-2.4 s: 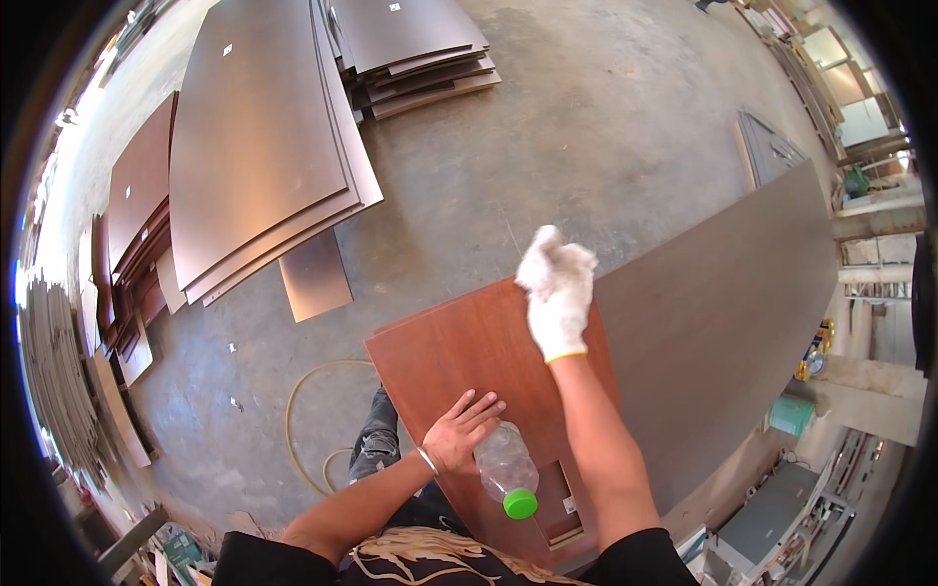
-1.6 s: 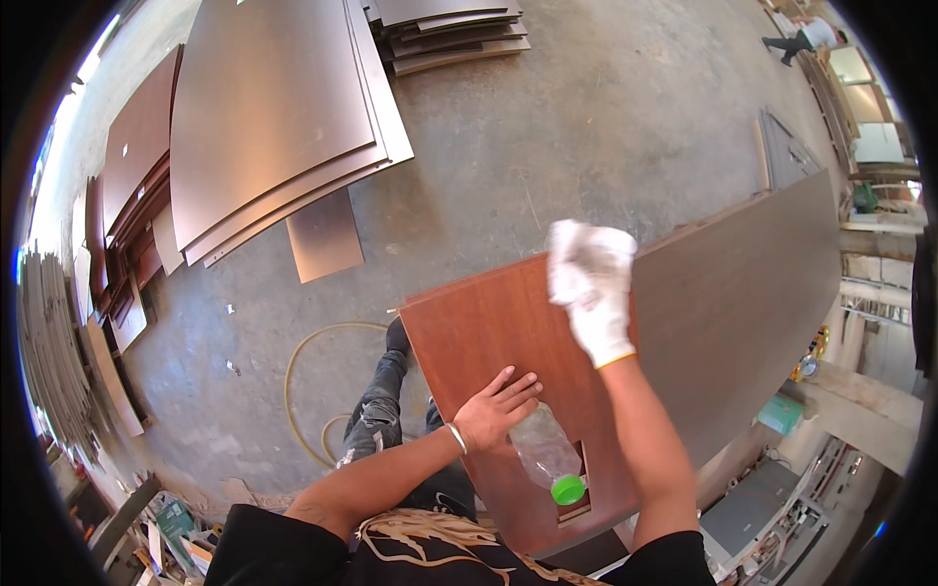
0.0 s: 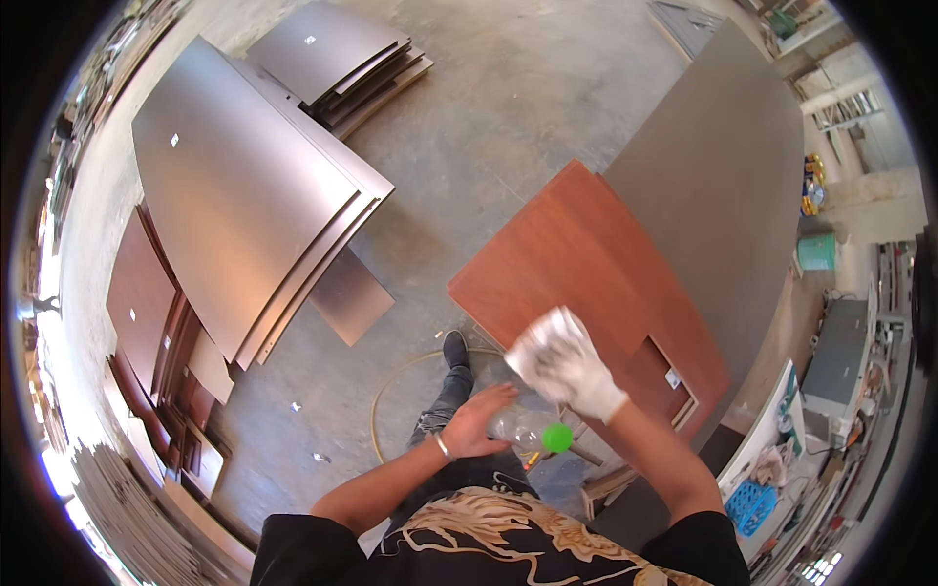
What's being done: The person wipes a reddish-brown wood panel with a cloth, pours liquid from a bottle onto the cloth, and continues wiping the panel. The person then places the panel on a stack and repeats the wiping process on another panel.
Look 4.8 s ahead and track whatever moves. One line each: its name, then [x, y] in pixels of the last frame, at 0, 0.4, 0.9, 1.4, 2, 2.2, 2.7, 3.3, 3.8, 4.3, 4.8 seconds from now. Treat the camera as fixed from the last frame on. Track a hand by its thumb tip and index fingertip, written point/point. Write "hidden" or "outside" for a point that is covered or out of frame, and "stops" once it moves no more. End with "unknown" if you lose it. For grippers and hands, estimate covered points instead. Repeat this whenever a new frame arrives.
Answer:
stained white cloth: [545, 349] [607, 439] [571, 413] [583, 411] [585, 409] [527, 362] [641, 469] [713, 401] [728, 379] [695, 408] [643, 466]
clear plastic bottle with green cap: [526, 429] [449, 392] [599, 471] [613, 453] [659, 278] stops
left hand: [507, 440]/[516, 399] [422, 392]/[411, 363] [523, 368]/[539, 363] [518, 363]/[543, 352] [584, 268]/[595, 226] [555, 270]/[572, 236] [567, 292]/[582, 257] [572, 309]/[590, 271] [574, 314]/[589, 274] [567, 301]/[586, 265] [567, 291]/[583, 255]
right hand: [553, 384]/[534, 371] [582, 449]/[594, 435] [596, 432]/[573, 400] [599, 425]/[588, 394] [561, 419]/[570, 407] [508, 367]/[528, 353] [625, 461]/[642, 461] [707, 403]/[716, 404] [727, 381]/[728, 381] [682, 409]/[698, 406] [633, 460]/[649, 458]

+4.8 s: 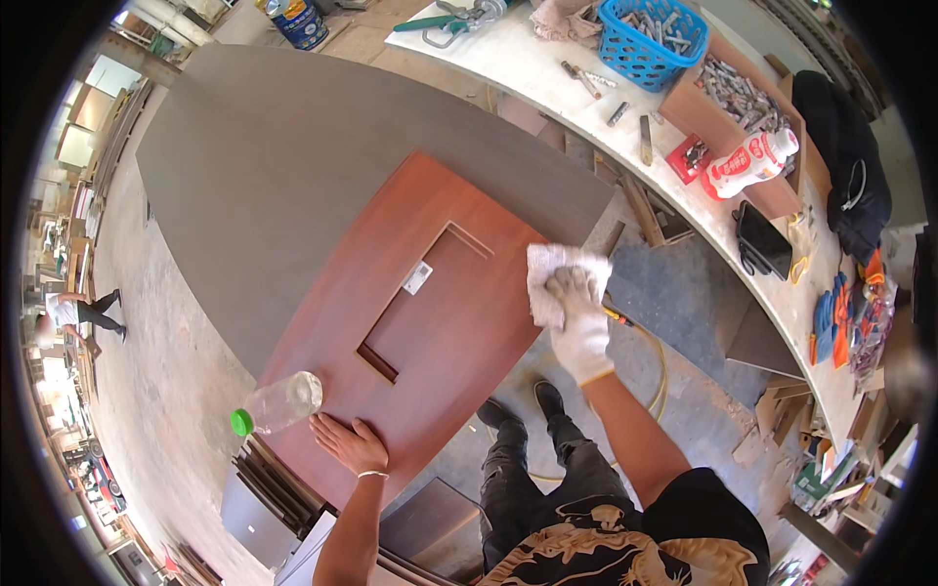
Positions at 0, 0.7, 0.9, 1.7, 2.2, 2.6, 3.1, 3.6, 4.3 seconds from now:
stained white cloth: [566, 281] [564, 280] [568, 282] [457, 423] [435, 448] [436, 458] [427, 476] [415, 504] [416, 496]
left hand: [353, 420]/[317, 413] [352, 416]/[317, 410] [353, 415]/[317, 409] [363, 407]/[324, 404] [354, 437]/[338, 410] [357, 437]/[338, 406] [361, 439]/[341, 409] [364, 442]/[344, 414] [360, 448]/[340, 425]
right hand: [552, 305]/[553, 274] [555, 298]/[552, 270] [554, 312]/[550, 281] [447, 450]/[439, 423] [435, 476]/[421, 449] [455, 478]/[436, 472] [439, 487]/[422, 488] [427, 523]/[407, 518] [436, 511]/[413, 508]

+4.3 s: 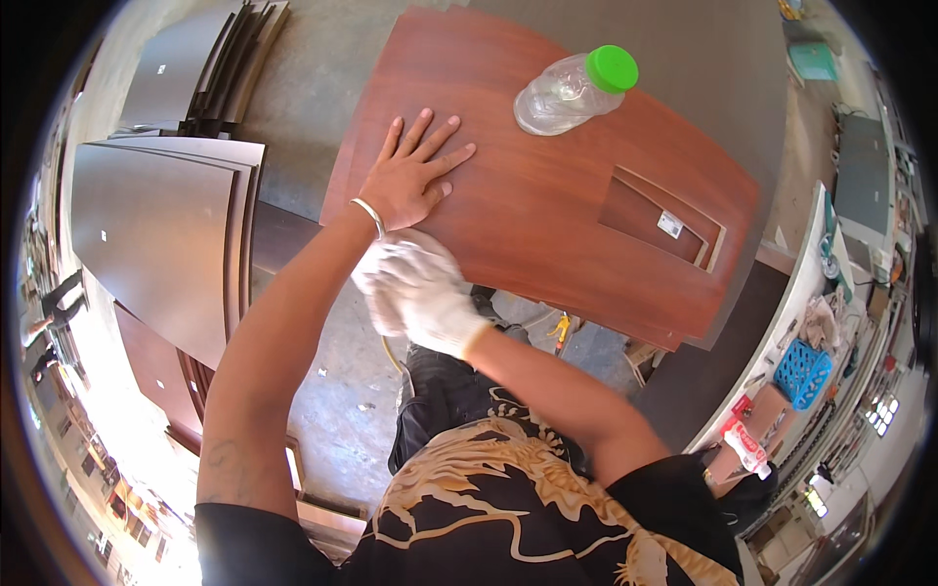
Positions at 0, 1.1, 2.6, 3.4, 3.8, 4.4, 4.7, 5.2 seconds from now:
stained white cloth: [399, 274] [348, 216] [442, 31] [430, 262] [583, 317] [624, 204] [592, 204] [592, 204]
small metal scraper blade: [755, 381] [755, 381] [755, 381] [755, 381] [755, 381] [755, 381] [755, 381] [724, 363]
left hand: [443, 182]/[470, 147] [545, 275]/[544, 235] [553, 290]/[569, 244] [516, 323]/[523, 298] [466, 346]/[476, 308] [518, 323]/[544, 288] [508, 322]/[542, 293] [543, 330]/[582, 305]
right hand: [396, 308]/[379, 277] [357, 138]/[341, 148] [433, 63]/[436, 27] [442, 304]/[416, 285] [573, 341]/[563, 320] [581, 227]/[617, 195] [672, 321]/[689, 308] [746, 358]/[746, 360]

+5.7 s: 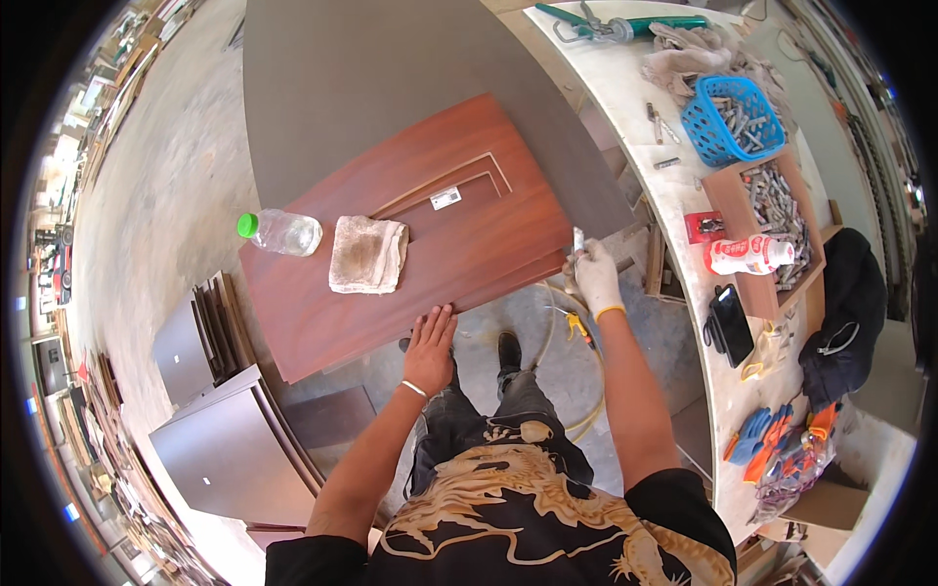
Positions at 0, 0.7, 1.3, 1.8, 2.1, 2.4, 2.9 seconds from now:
small metal scraper blade: [577, 243] [535, 255] [412, 320] [516, 270] [456, 298] [475, 289] [388, 332]
left hand: [444, 350]/[452, 313] [330, 384]/[321, 352] [292, 345]/[292, 322] [294, 315]/[290, 288] stops
right hand: [574, 248]/[571, 249] [538, 260]/[547, 263] [417, 328]/[429, 327] [517, 275]/[529, 277] [463, 304]/[474, 304] [477, 295]/[490, 297] [394, 347]/[403, 342]

